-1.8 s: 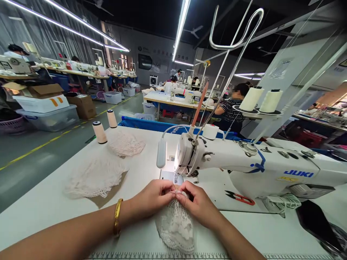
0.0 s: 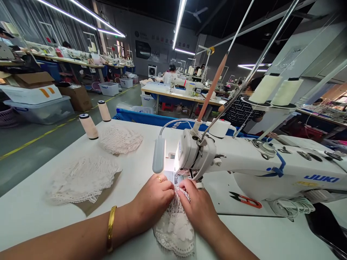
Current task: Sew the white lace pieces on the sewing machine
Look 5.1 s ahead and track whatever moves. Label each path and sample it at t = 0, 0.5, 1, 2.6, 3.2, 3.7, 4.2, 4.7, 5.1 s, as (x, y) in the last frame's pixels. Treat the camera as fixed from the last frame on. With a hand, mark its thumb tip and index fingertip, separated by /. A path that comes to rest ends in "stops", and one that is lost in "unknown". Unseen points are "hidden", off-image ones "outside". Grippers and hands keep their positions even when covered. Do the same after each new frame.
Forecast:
white lace piece: (175, 225) (176, 220) (177, 214) (183, 190) (180, 185) (179, 181) (180, 183) (183, 186) (178, 195)
left hand: (172, 193)/(170, 201) (174, 195)/(178, 200) (173, 193)/(174, 195) (173, 199)/(170, 200) (172, 195)/(172, 198) (171, 187)/(169, 192) (176, 197)/(167, 196) (182, 200)/(169, 204) (171, 211)/(173, 221)
right hand: (181, 190)/(179, 191) (185, 192)/(178, 190) (187, 188)/(178, 186) (185, 196)/(182, 191) (182, 192)/(179, 189) (186, 184)/(181, 185) (186, 184)/(182, 187) (185, 191)/(183, 196) (187, 212)/(183, 217)

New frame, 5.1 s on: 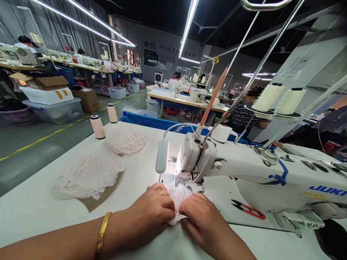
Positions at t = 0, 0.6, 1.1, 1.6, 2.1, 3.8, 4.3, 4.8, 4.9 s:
white lace piece: (178, 199) (178, 188) (181, 186) (177, 188) (177, 184) (175, 213) (175, 207) (177, 193) (177, 193)
left hand: (171, 213)/(172, 223) (174, 197)/(174, 207) (178, 189)/(171, 199) (170, 202)/(173, 209) (169, 200)/(172, 205) (170, 204)/(168, 208) (172, 200)/(171, 203) (168, 215)/(170, 223) (167, 216)/(169, 223)
right hand: (187, 216)/(183, 220) (188, 202)/(183, 206) (184, 192)/(178, 196) (183, 204)/(177, 208) (185, 201)/(176, 203) (188, 206)/(177, 209) (191, 205)/(180, 205) (189, 210)/(177, 213) (188, 212)/(176, 214)

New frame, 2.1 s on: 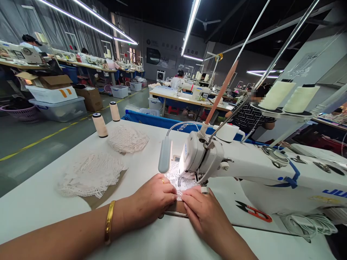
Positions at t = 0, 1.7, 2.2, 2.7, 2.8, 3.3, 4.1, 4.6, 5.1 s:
white lace piece: (180, 183) (177, 214) (178, 207) (180, 193) (180, 193) (179, 186) (179, 179) (171, 183) (151, 233)
left hand: (171, 200)/(175, 205) (173, 204)/(171, 208) (174, 200)/(174, 203) (170, 215)/(173, 224) (169, 216)/(172, 224) (170, 204)/(171, 211) (172, 186)/(171, 192) (165, 194)/(161, 194) (158, 190)/(156, 190)
right hand: (188, 202)/(179, 203) (191, 207)/(180, 209) (194, 205)/(182, 205) (191, 210)/(180, 213) (191, 212)/(179, 215) (191, 207)/(180, 205) (192, 193)/(181, 182) (182, 202)/(171, 193) (177, 244)/(159, 234)

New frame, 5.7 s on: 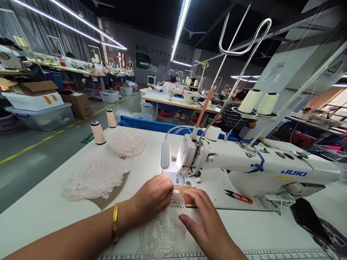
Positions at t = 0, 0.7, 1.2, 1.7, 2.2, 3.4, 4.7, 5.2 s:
white lace piece: (165, 227) (169, 222) (171, 225) (190, 228) (186, 217) (187, 205) (183, 186) (183, 182)
left hand: (170, 190)/(169, 196) (169, 188)/(179, 189) (171, 190)/(180, 195) (179, 200)/(174, 206) (176, 189)/(173, 199) (176, 188)/(176, 191) (177, 194)/(175, 200) (174, 191)/(176, 195)
right hand: (182, 214)/(180, 200) (182, 195)/(177, 198) (184, 198)/(179, 195) (188, 198)/(190, 205) (184, 189)/(183, 192) (186, 186)/(178, 184) (182, 201)/(182, 205) (184, 196)/(181, 199)

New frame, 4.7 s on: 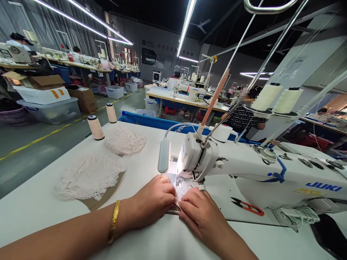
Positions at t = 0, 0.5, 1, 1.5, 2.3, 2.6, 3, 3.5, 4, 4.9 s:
white lace piece: (183, 191) (184, 186) (183, 185) (182, 185) (168, 183) (169, 184) (169, 184) (169, 182) (174, 180) (125, 215)
left hand: (176, 199)/(173, 206) (174, 196)/(175, 200) (173, 194)/(174, 199) (172, 184)/(174, 189) (172, 204)/(171, 208) (173, 203)/(173, 208) (173, 202)/(173, 208) (170, 200)/(171, 209) (173, 188)/(171, 194) (127, 203)/(125, 202)
right hand: (181, 208)/(181, 212) (184, 202)/(181, 204) (184, 199)/(179, 197) (184, 194)/(179, 183) (185, 201)/(175, 198) (187, 201)/(177, 201) (187, 199)/(177, 197) (188, 200)/(177, 198) (186, 192)/(178, 182) (130, 215)/(138, 199)

